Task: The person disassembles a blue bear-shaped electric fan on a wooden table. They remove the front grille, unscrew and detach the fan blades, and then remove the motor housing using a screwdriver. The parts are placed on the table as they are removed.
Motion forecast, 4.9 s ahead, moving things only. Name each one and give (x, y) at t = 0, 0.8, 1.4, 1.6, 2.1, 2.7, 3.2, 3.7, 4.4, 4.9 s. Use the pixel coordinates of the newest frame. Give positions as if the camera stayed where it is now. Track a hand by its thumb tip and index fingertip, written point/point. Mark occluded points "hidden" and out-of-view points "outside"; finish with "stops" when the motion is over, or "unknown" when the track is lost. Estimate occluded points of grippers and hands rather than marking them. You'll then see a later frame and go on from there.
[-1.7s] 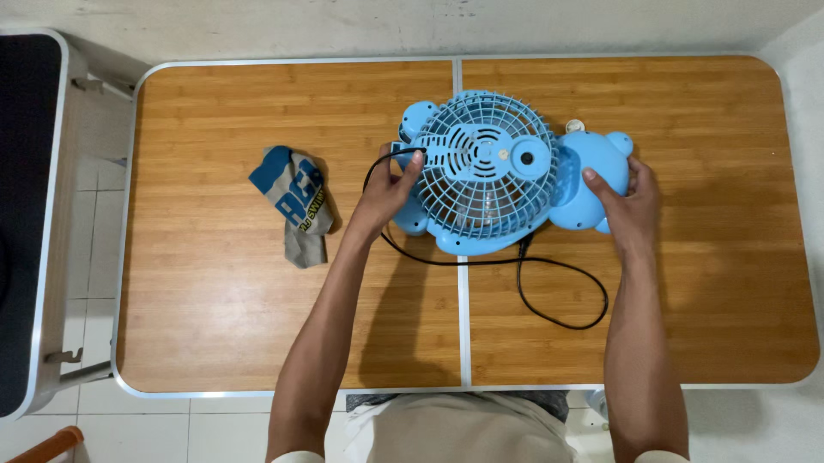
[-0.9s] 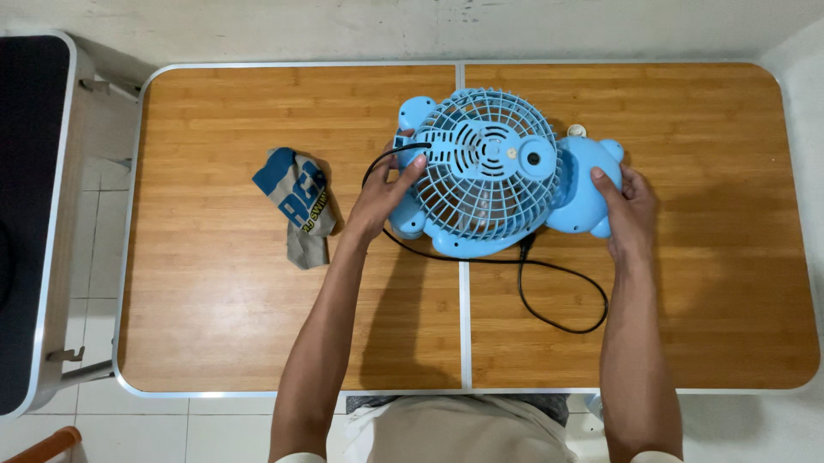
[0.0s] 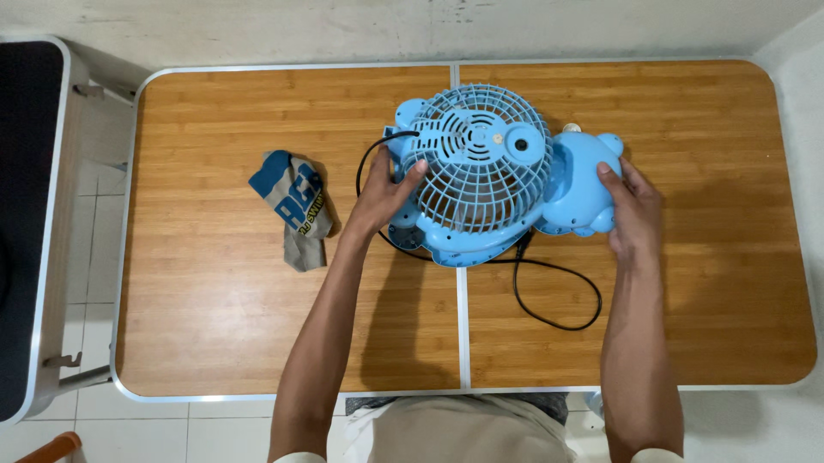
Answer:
blue bear-shaped fan body with blades and cord: (483, 167) (428, 153) (412, 142) (409, 143) (408, 145) (390, 133) (341, 129) (346, 131) (378, 137) (380, 142)
blue bear-shaped spoked front grille: (479, 251) (479, 251) (479, 251) (479, 251) (479, 251) (479, 251) (479, 251) (473, 188) (513, 191) (513, 191)
left hand: (426, 163)/(401, 141) (364, 139)/(350, 144) (326, 141)/(342, 141) (325, 147)/(349, 142) (387, 188)/(330, 155) (426, 212)/(380, 144) (368, 191)/(306, 139) (337, 170)/(286, 130) (302, 158)/(308, 141) (306, 159)/(329, 152)
right hand: (601, 168)/(612, 157) (560, 146)/(577, 122) (526, 105)/(550, 59) (519, 99)/(546, 50) (509, 96)/(539, 46) (540, 95)/(501, 52) (440, 192)/(446, 177) (409, 243)/(418, 216) (462, 174)/(481, 149) (467, 149)/(468, 136)

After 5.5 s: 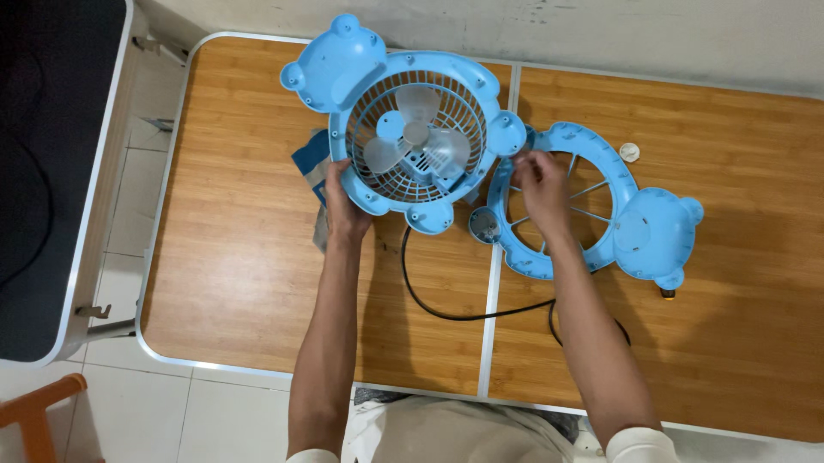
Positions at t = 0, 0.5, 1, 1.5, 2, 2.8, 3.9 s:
blue bear-shaped fan body with blades and cord: (412, 134) (369, 113) (383, 96) (396, 92) (416, 107) (401, 107) (401, 107)
left hand: (343, 158)/(360, 149) (301, 157)/(324, 138) (323, 134)/(344, 122) (346, 129)/(345, 122) (368, 144)/(363, 131) (368, 206)/(376, 199) (400, 213)/(400, 200)
right hand: (520, 156)/(510, 159) (498, 195)/(500, 185) (502, 198)/(500, 190) (500, 206)/(501, 188) (502, 204)/(500, 193) (460, 209)/(459, 207) (476, 213)/(483, 197)

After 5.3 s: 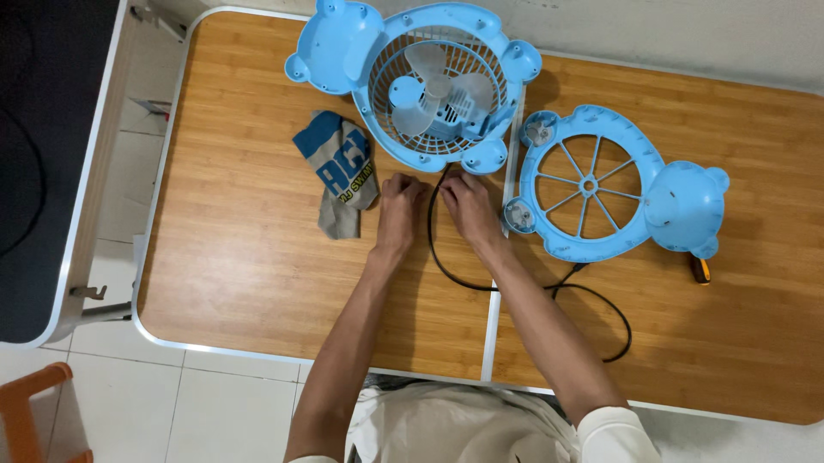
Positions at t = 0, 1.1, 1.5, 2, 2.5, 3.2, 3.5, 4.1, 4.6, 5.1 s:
blue bear-shaped spoked front grille: (588, 186) (588, 186) (588, 186) (588, 186) (583, 192) (582, 191) (577, 199) stops
black and orange screwdriver: (699, 268) (699, 268) (699, 268) (699, 268) (699, 268) (735, 263) (734, 266) (686, 264) (613, 259) (596, 247)
left hand: (420, 196)/(424, 183) (370, 234)/(371, 222) (381, 239)/(378, 223) (393, 247)/(384, 227) (469, 246)/(463, 225) (519, 242)/(516, 219) (512, 263)/(514, 249) (530, 282)/(513, 235) (533, 288)/(521, 245) (534, 287)/(522, 246)
right hand: (441, 191)/(443, 186) (426, 211)/(426, 204) (399, 231)/(398, 224) (409, 232)/(406, 219) (669, 208)/(687, 197) (709, 266)/(714, 249) (698, 272)/(710, 262) (661, 282)/(656, 268) (587, 274)/(591, 265) (569, 267)/(578, 253)

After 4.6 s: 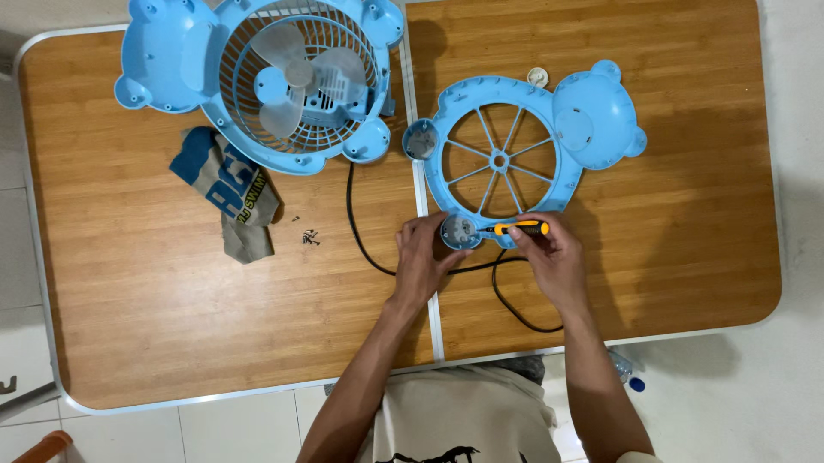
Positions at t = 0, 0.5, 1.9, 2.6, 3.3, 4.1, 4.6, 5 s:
black and orange screwdriver: (518, 229) (498, 222) (469, 219) (469, 225) (461, 224) stops
right hand: (514, 232)/(518, 222) (494, 230)/(501, 212) (464, 230)/(467, 209) (472, 230)/(474, 196) (469, 233)/(464, 209) (468, 228)/(467, 211) (470, 230)/(467, 206) (467, 227)/(463, 204)

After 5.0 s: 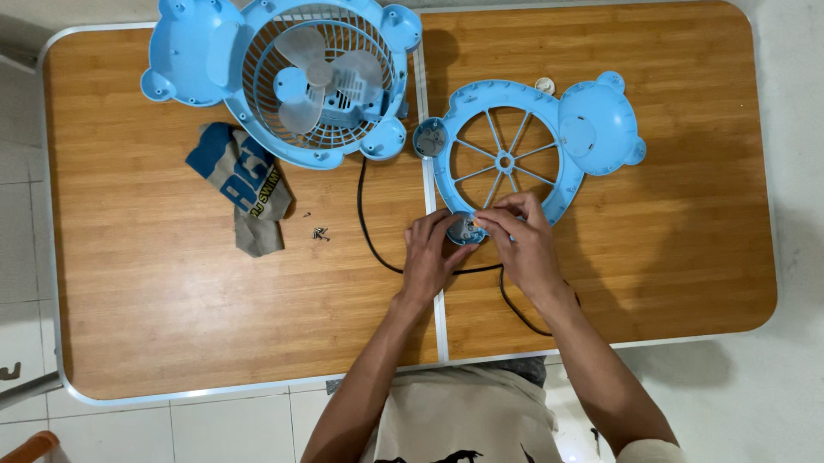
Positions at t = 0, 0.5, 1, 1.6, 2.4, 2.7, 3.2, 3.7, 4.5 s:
black and orange screwdriver: (479, 223) (481, 215) (487, 215) (487, 214) (485, 212) (488, 212) (484, 221) (494, 215) (527, 223)
left hand: (478, 253)/(458, 215) (472, 245)/(468, 217) (471, 243)/(466, 218) (472, 245)/(467, 220) (473, 245)/(467, 222) (473, 244)/(468, 221) (475, 244)/(468, 221) (470, 235)/(474, 218) (469, 230)/(468, 220)
right hand: (479, 227)/(476, 205) (487, 226)/(479, 193) (488, 222)/(484, 198) (489, 221)/(488, 194) (491, 217)/(488, 198) (490, 217)/(487, 198) (486, 220)/(486, 205) (503, 216)/(503, 200) (539, 214)/(548, 198)

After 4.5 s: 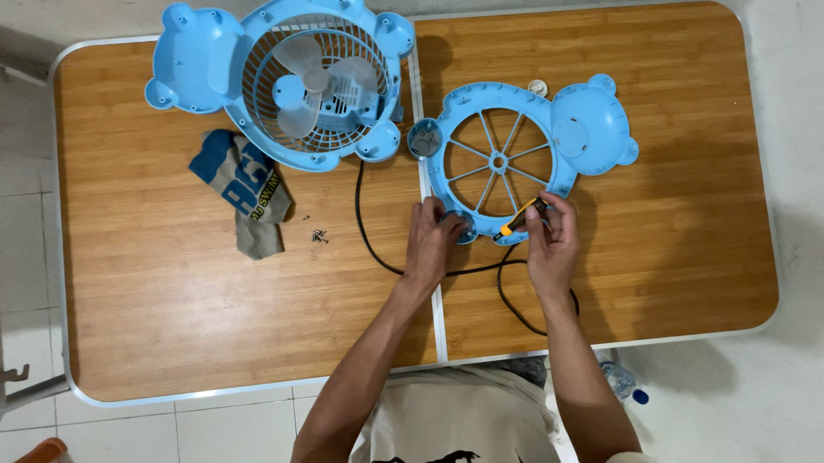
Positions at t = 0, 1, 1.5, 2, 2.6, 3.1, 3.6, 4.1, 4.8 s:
black and orange screwdriver: (518, 221) (515, 228) (504, 231) (505, 232) (505, 228) (468, 237) (499, 251) (510, 179) (450, 154)
single small screw: hidden (441, 220) hidden hidden hidden (374, 240) stops
left hand: (462, 230)/(461, 220) (438, 226)/(437, 215) (414, 235)/(417, 223) (374, 245)/(366, 225) (370, 259)/(371, 246) (453, 271)/(460, 259) (430, 244)/(437, 232) (441, 193)/(412, 156) (438, 188)/(433, 175)
right hand: (529, 212)/(538, 196) (497, 222)/(498, 211) (487, 228)/(490, 215) (486, 227)/(491, 214) (488, 225)/(491, 212) (459, 245)/(460, 230) (485, 256)/(482, 243) (509, 183)/(515, 163) (450, 159)/(454, 141)

